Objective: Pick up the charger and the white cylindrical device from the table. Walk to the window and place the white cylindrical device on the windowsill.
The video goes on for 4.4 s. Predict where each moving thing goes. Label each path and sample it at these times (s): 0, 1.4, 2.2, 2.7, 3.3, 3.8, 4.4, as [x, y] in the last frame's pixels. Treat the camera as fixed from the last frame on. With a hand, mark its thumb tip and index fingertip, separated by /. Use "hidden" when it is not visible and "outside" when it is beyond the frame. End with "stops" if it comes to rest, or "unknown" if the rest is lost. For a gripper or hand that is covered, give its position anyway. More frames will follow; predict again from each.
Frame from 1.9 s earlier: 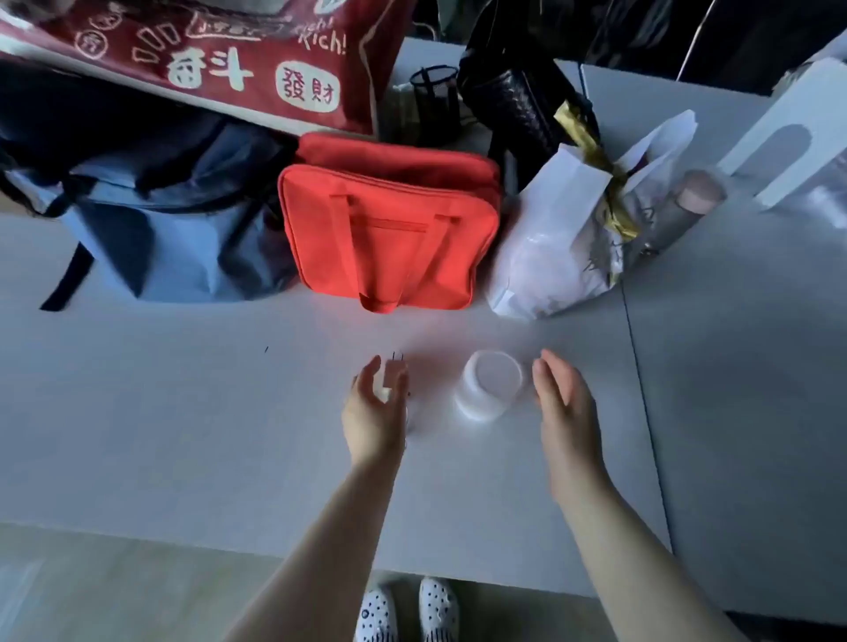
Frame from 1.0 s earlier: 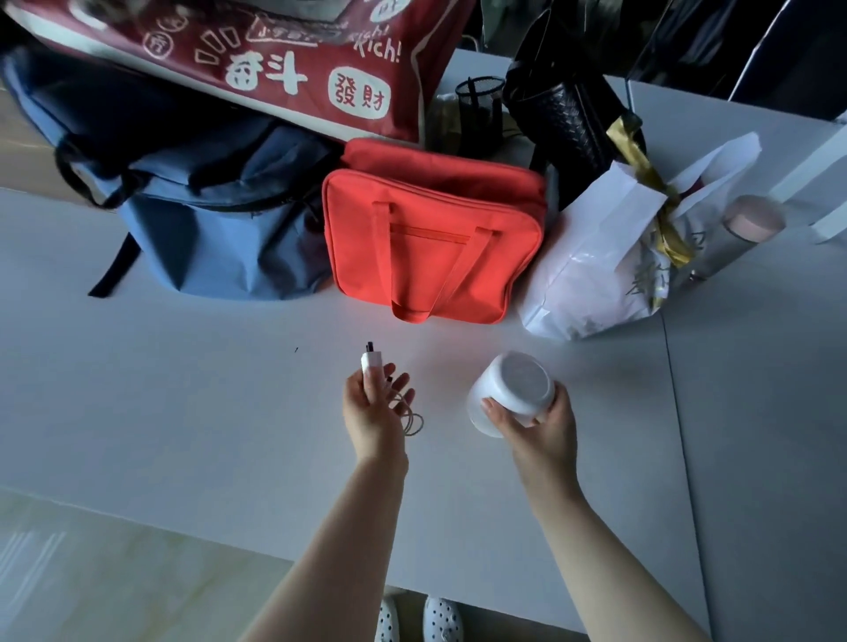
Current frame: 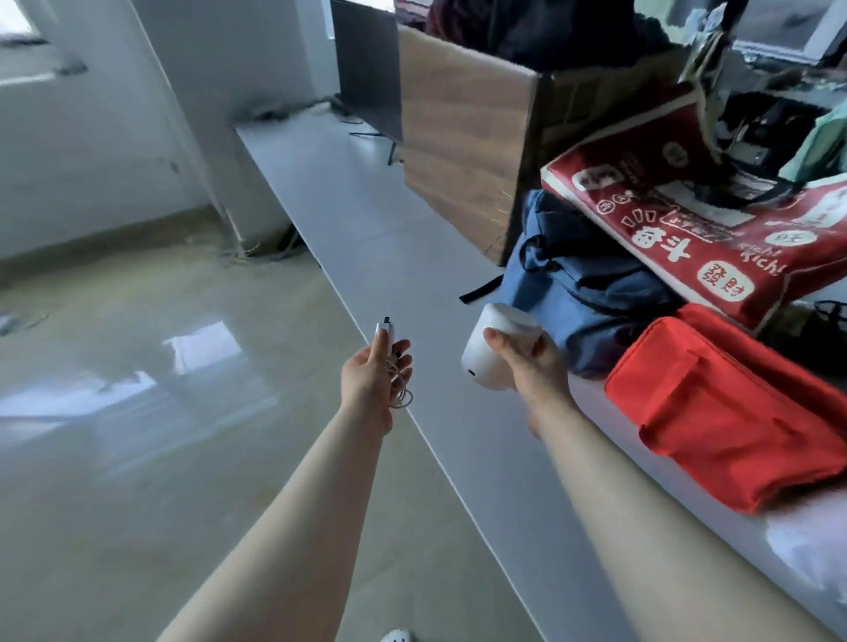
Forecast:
white charger with cable: [390, 355] [72, 266] [80, 187] [44, 161] [28, 123] [23, 107] outside
white cylindrical device: [499, 345] [156, 229] [137, 161] [92, 138] [72, 105] [67, 97] [25, 70]
left hand: [386, 330]/[402, 343] [61, 242]/[82, 257] [67, 168]/[93, 183] [36, 145]/[53, 157] [18, 105]/[36, 120] [17, 95]/[27, 103] outside
right hand: [486, 331]/[507, 324] [130, 212]/[155, 211] [104, 142]/[140, 155] [61, 119]/[98, 134] [44, 86]/[80, 104] [46, 84]/[71, 94] [3, 55]/[32, 69]

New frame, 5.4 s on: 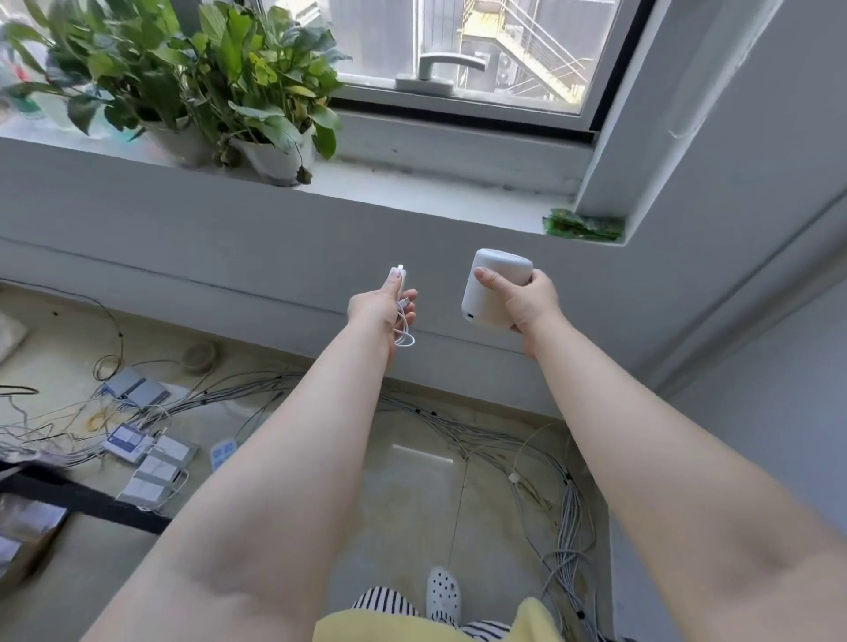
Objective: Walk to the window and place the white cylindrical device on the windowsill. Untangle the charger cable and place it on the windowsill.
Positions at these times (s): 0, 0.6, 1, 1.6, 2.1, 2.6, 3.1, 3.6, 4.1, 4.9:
white charger with cable: [400, 297] [384, 193] [381, 168] [389, 165] [391, 170] [389, 161] [390, 155] [394, 149] [391, 144] [384, 144]
white cylindrical device: [495, 289] [452, 183] [441, 154] [449, 157] [452, 162] [438, 133] stops
left hand: [400, 268]/[409, 288] [385, 171]/[390, 188] [384, 148]/[390, 166] [390, 146]/[397, 163] [389, 150]/[397, 170] [389, 143]/[400, 152] [389, 137]/[402, 139] [396, 137]/[408, 146] [389, 135]/[394, 139] [378, 129]/[381, 131]
right hand: [475, 265]/[500, 270] [443, 173]/[470, 181] [432, 160]/[462, 159] [437, 172]/[468, 161] [437, 177]/[472, 166] [423, 146]/[425, 146] [394, 157]/[402, 166] [385, 159]/[393, 168] [397, 151]/[395, 163] [404, 162]/[401, 163]

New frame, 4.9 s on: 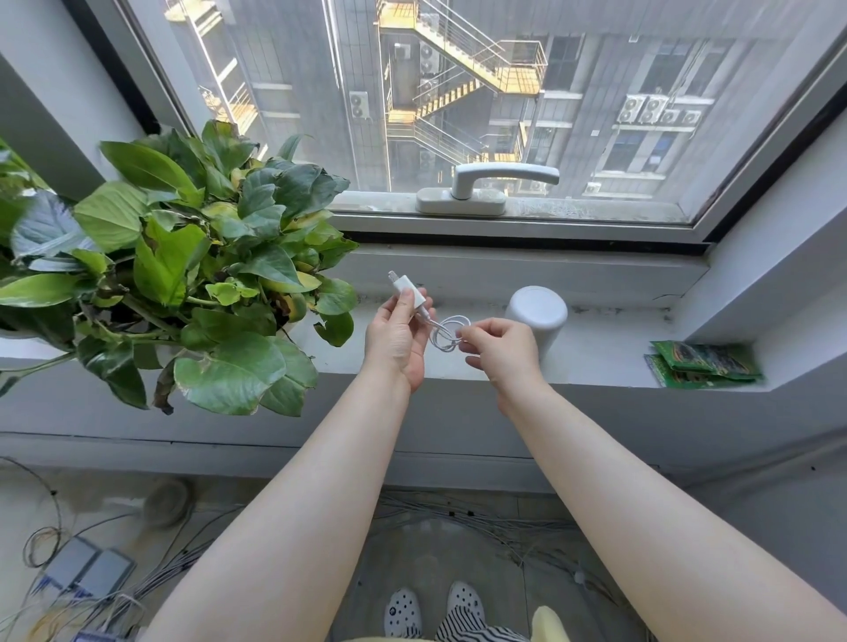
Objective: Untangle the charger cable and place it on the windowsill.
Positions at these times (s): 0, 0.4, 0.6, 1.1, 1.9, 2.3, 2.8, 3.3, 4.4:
white charger with cable: [426, 311] [429, 306] [429, 303] [435, 304] [437, 305] [432, 306] [429, 307] [427, 306] [441, 303]
left hand: [412, 288]/[417, 291] [420, 286]/[428, 288] [417, 281]/[433, 284] [418, 279]/[437, 281] [457, 310]/[433, 289] [446, 307]/[425, 293] [451, 319]/[427, 300] [446, 313]/[422, 300] [451, 294]/[443, 292]
right hand: [460, 332]/[458, 339] [453, 332]/[454, 338] [467, 323]/[454, 318] [456, 325]/[454, 328] [458, 327]/[450, 332] [450, 325]/[477, 312] [448, 333]/[456, 340] [460, 330]/[471, 330] [493, 323]/[492, 322]

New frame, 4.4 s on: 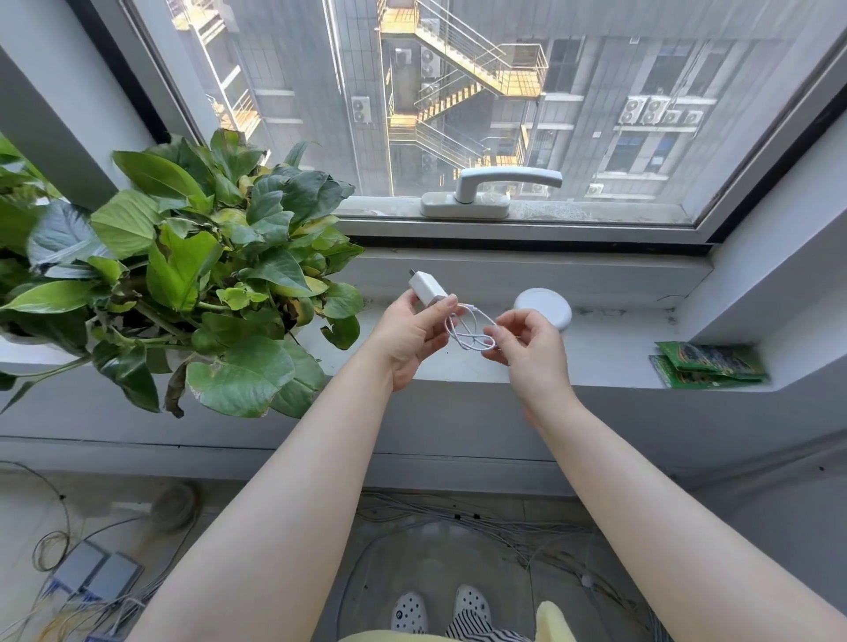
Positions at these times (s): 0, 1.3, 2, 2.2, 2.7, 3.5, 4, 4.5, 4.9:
white charger with cable: [446, 306] [440, 312] [443, 308] [441, 311] [453, 316] [438, 307] [431, 297] [438, 295] [444, 304]
left hand: [456, 296]/[447, 295] [450, 311]/[438, 290] [448, 309]/[432, 290] [447, 312]/[431, 289] [439, 310]/[437, 294] [429, 304]/[433, 295] [427, 296]/[429, 288] [438, 298]/[440, 288] [441, 296]/[439, 284]
right hand: [497, 325]/[497, 324] [473, 322]/[463, 328] [466, 337]/[442, 337] [458, 343]/[444, 333] [463, 334]/[455, 336] [477, 328]/[468, 321] [496, 328]/[493, 324] [506, 304]/[505, 296] [483, 317]/[473, 298]

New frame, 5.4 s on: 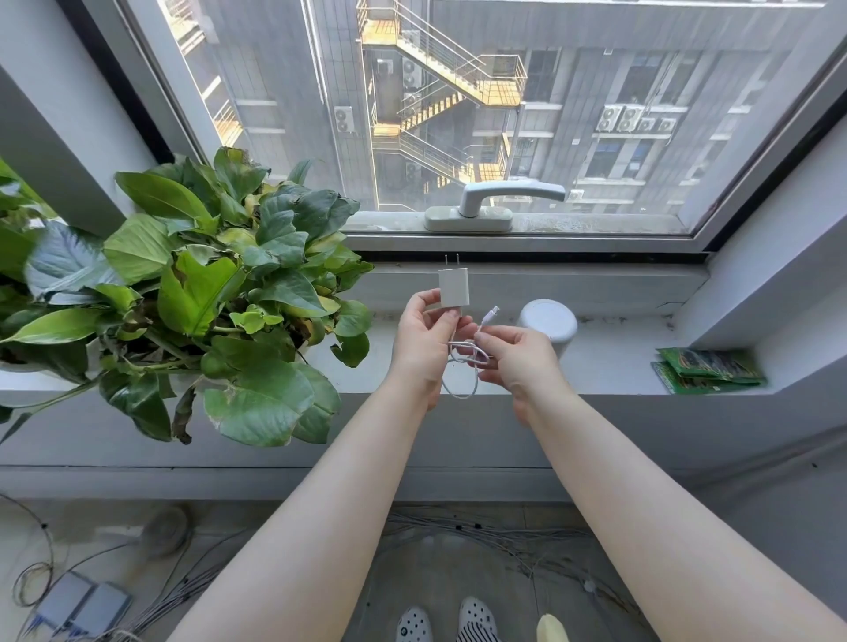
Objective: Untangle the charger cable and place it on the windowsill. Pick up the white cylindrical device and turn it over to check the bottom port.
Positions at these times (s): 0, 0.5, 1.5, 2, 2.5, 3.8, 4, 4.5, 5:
white charger with cable: [458, 320] [445, 320] [458, 324] [459, 334] [457, 336] [461, 338] [463, 337] [473, 324] [473, 324]
left hand: [454, 312]/[450, 294] [433, 317]/[428, 302] [443, 330]/[438, 323] [443, 340]/[439, 336] [439, 347]/[435, 326] [448, 350]/[438, 332] [449, 350]/[437, 333] [445, 336]/[433, 323] [531, 306]/[511, 291]
right hand: [477, 335]/[463, 335] [468, 343]/[468, 320] [474, 354]/[467, 336] [475, 350]/[475, 352] [472, 388]/[472, 369] [466, 381]/[478, 350] [467, 374]/[479, 345] [480, 369]/[482, 337] [586, 312]/[591, 301]

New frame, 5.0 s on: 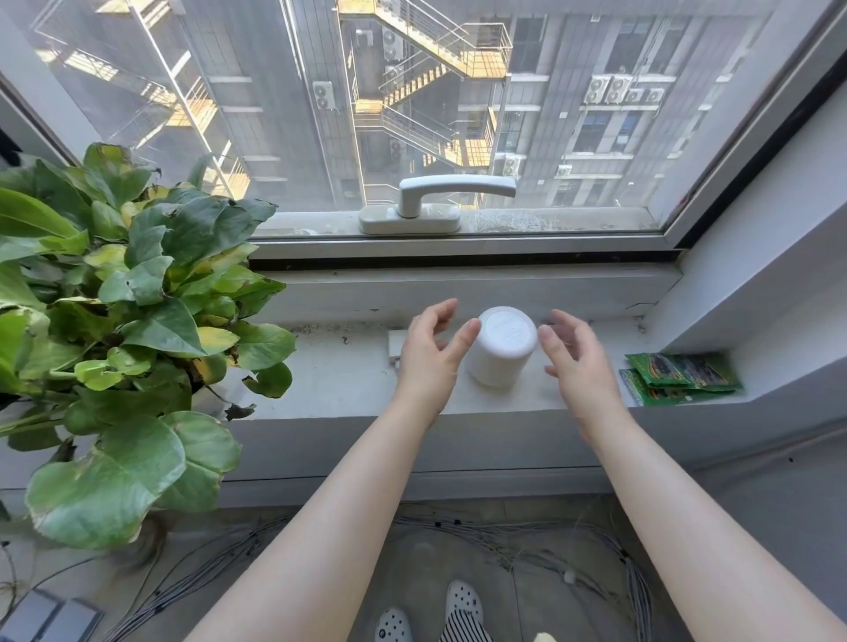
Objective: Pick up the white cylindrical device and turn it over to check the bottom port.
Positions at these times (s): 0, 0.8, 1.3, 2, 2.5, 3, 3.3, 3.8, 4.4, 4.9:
white cylindrical device: [502, 345] [501, 344] [500, 341] [506, 350] [499, 327] [511, 342] [497, 339] [487, 345] stops
left hand: [478, 321]/[460, 301] [501, 329]/[494, 313] [509, 310]/[491, 312] [507, 330]/[491, 329] [487, 316]/[505, 336] [495, 325]/[495, 346] [484, 323]/[483, 343] [475, 324]/[471, 347] [470, 329]/[463, 348] [474, 329]/[461, 349]
right hand: [541, 325]/[550, 310] [520, 325]/[511, 324] [514, 329]/[504, 324] [519, 311]/[502, 347] [506, 348]/[505, 321] [510, 377]/[508, 317] [515, 338]/[509, 313] [514, 328]/[499, 314] [511, 326]/[493, 312] [509, 324]/[492, 312]

